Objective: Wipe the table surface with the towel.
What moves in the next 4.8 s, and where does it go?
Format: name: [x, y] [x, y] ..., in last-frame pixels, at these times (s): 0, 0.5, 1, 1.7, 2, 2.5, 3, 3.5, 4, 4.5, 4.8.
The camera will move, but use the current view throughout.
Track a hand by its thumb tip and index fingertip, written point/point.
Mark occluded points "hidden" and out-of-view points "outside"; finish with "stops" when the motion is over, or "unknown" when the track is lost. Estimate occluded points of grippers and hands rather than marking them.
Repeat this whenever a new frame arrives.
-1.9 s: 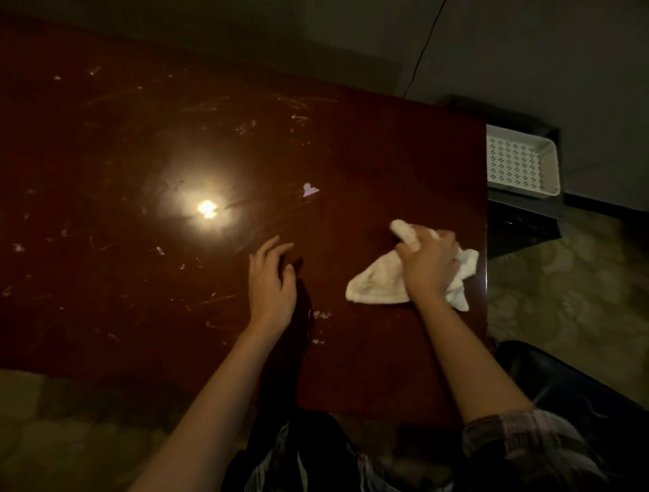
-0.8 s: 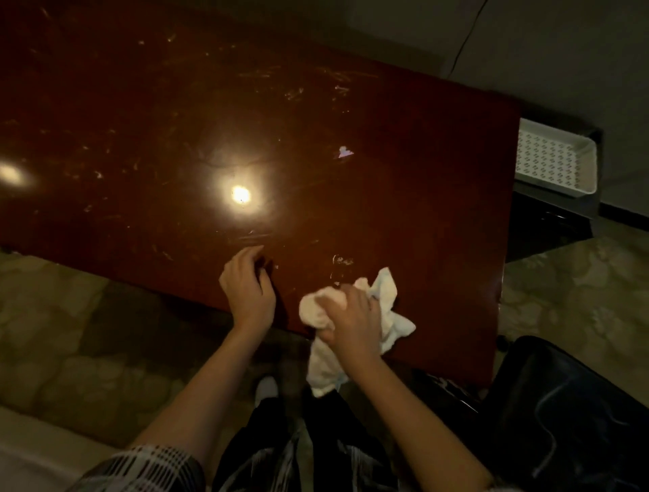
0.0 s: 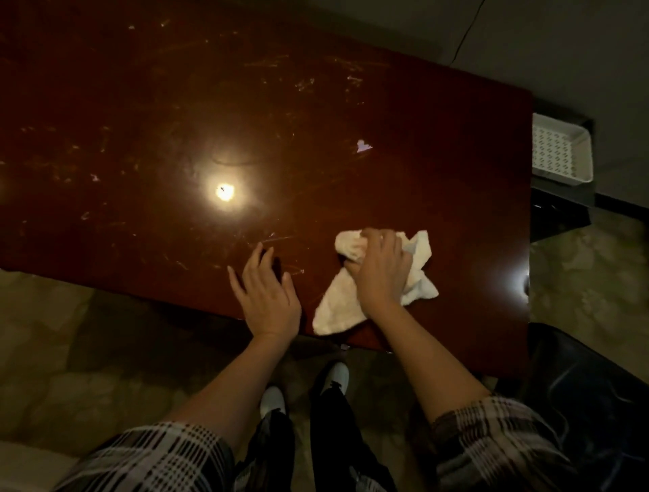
white towel: [371, 277] [381, 269] [369, 300] [308, 279] [318, 305] [304, 299] [302, 293] [330, 278] [344, 228] [352, 212] [370, 247]
left hand: [284, 271]/[267, 250] [284, 269]/[270, 251] [282, 269]/[269, 249] [244, 273]/[201, 245] [226, 261]/[183, 236] [229, 261]/[186, 237] [225, 259]/[179, 236] [275, 246]/[246, 209] [283, 249]/[281, 242] [285, 247]/[286, 245] [307, 227]/[307, 217]
right hand: [347, 255]/[363, 229] [349, 263]/[362, 239] [335, 307]/[344, 276] [274, 279]/[284, 255] [277, 329]/[283, 301] [265, 321]/[270, 294] [269, 289]/[277, 265] [303, 255]/[315, 239] [314, 209]/[329, 194] [321, 195]/[335, 179] [337, 238]/[350, 219]

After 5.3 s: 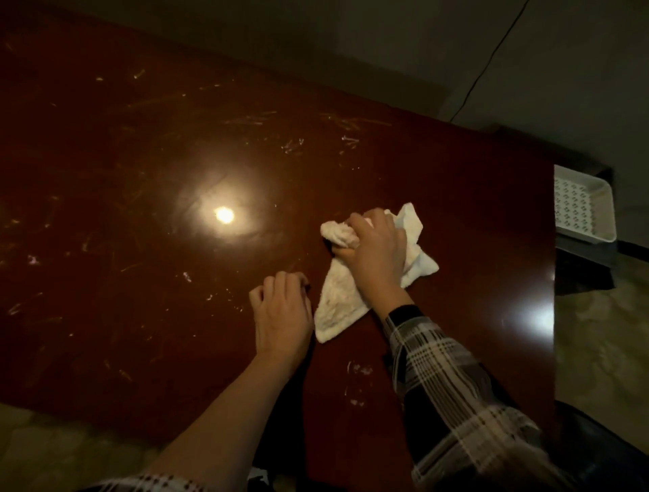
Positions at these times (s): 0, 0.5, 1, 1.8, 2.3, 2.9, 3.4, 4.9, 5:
white towel: [369, 267] [363, 229] [368, 236] [374, 281] [367, 280] [368, 251] [363, 194] [360, 137] [359, 120]
left hand: [299, 290]/[302, 285] [299, 291]/[302, 285] [300, 291]/[303, 287] [301, 290]/[305, 289] [293, 233]/[297, 235] [292, 162]/[290, 169] stops
right hand: [333, 250]/[347, 229] [330, 212]/[342, 197] [334, 212]/[348, 199] [340, 257]/[355, 243] [338, 245]/[355, 221] [337, 235]/[354, 222] [333, 176]/[347, 164] [332, 117]/[345, 105] [333, 93]/[347, 83]

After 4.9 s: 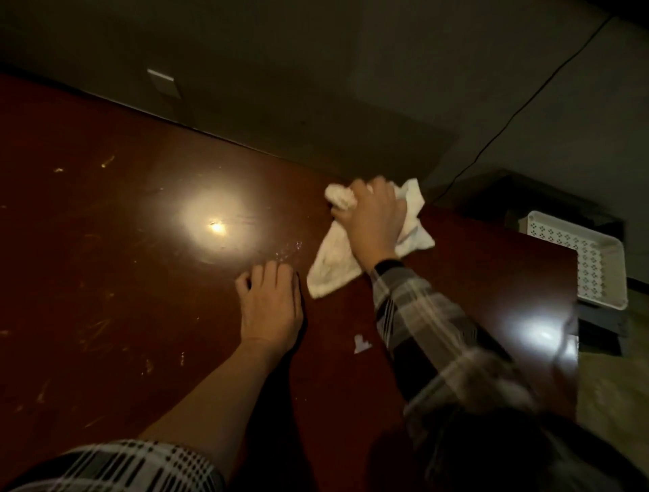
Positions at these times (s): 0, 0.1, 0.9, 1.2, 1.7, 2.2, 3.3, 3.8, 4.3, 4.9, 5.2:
white towel: [365, 232] [365, 210] [356, 261] [343, 208] [315, 284] [312, 219] [293, 197] [288, 204] [285, 226] [288, 245] [286, 201]
left hand: [289, 278]/[287, 282] [290, 279]/[288, 282] [289, 278]/[287, 281] [289, 281]/[288, 284] [224, 245]/[231, 256] [217, 245]/[219, 256] stops
right hand: [334, 209]/[349, 193] [335, 181]/[351, 166] [322, 247]/[334, 229] [309, 182]/[326, 165] [286, 258]/[304, 241] [286, 184]/[306, 172] [265, 163]/[286, 150] [253, 179]/[271, 163] [244, 208]/[260, 188] [246, 224]/[265, 204] [252, 169]/[271, 153]

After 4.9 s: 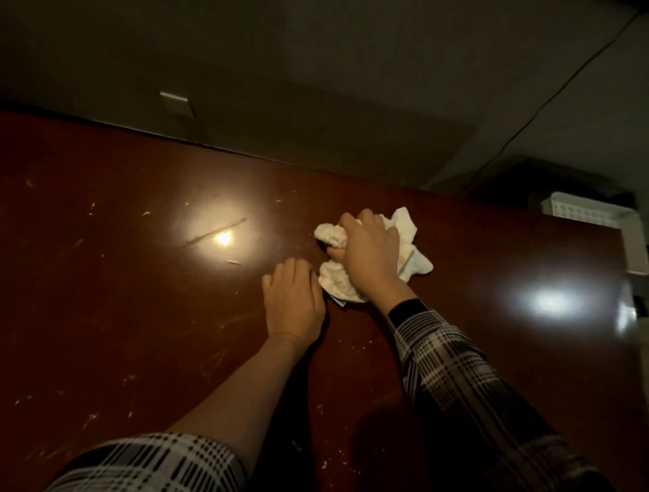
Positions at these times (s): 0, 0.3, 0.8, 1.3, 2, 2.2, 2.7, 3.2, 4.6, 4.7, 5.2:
white towel: [370, 258] [358, 215] [370, 269] [354, 256] [383, 297] [371, 385] [367, 384] [393, 398] [377, 454] [374, 448] [388, 402]
left hand: [308, 272]/[309, 280] [310, 271]/[309, 279] [309, 272]/[307, 279] [300, 269]/[304, 280] [289, 320]/[294, 331] [286, 358]/[290, 369] [295, 380]/[291, 336] [299, 376]/[291, 334] [248, 471]/[244, 453] [253, 478]/[240, 449] outside/[250, 469]
right hand: [329, 243]/[342, 222] [324, 190]/[337, 172] [335, 259]/[348, 237] [316, 244]/[326, 219] [354, 262]/[373, 250] [342, 346]/[362, 328] [339, 352]/[359, 333] [364, 358]/[382, 341] [337, 451]/[369, 381] [353, 465]/[367, 381] [354, 425]/[351, 369]

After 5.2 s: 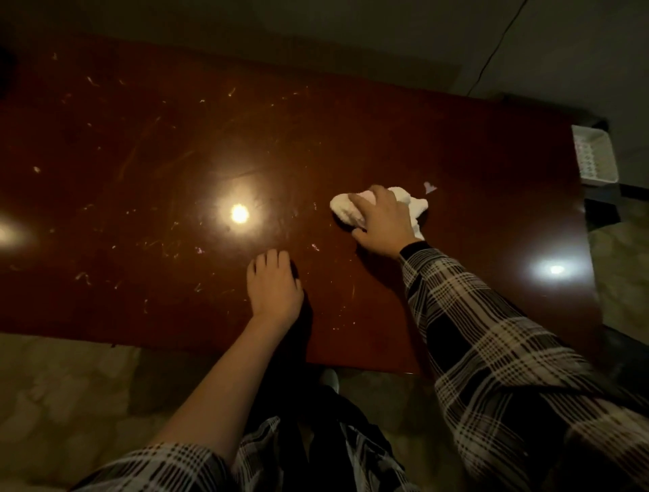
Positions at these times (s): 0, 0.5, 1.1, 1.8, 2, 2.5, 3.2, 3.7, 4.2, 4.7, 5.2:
white towel: [380, 211] [369, 237] [373, 266] [391, 257] [375, 281] [355, 311] [341, 340] [310, 345] [280, 338] [353, 247] [299, 246]
left hand: [297, 273]/[284, 255] [297, 276]/[285, 263] [298, 278]/[286, 268] [299, 282]/[287, 247] [294, 286]/[287, 249] [288, 302]/[286, 255] [251, 321]/[233, 283] [233, 322]/[199, 295] [241, 317]/[210, 288] [247, 299]/[217, 270] [248, 244]/[237, 215]
right hand: [356, 229]/[353, 193] [357, 243]/[376, 223] [350, 258]/[362, 242] [377, 244]/[382, 225] [363, 267]/[370, 245] [350, 305]/[353, 278] [327, 335]/[342, 308] [299, 331]/[314, 317] [263, 342]/[266, 309] [346, 235]/[362, 228] [284, 242]/[294, 219]

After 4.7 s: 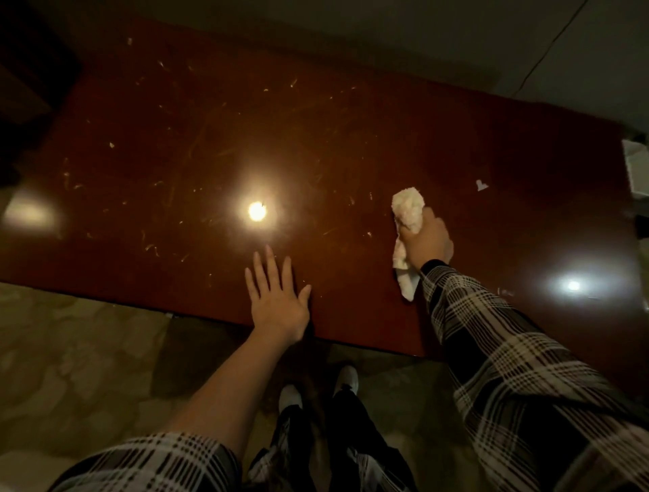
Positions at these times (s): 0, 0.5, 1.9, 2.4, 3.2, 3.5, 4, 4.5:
white towel: [408, 237] [357, 233] [321, 277] [307, 292] [276, 324] [308, 296] [240, 272] [203, 270]
left hand: [308, 280]/[280, 250] [309, 228]/[299, 199] [253, 266]/[250, 245] [229, 314]/[237, 292] [199, 329]/[207, 301] [190, 315]/[189, 304] [155, 333]/[159, 315] [149, 329]/[157, 317]
right hand: [403, 225]/[417, 220] [343, 228]/[352, 207] [308, 281]/[306, 253] [291, 296]/[294, 267] [263, 323]/[274, 294] [296, 282]/[315, 270] [221, 273]/[228, 248] [191, 277]/[187, 255]

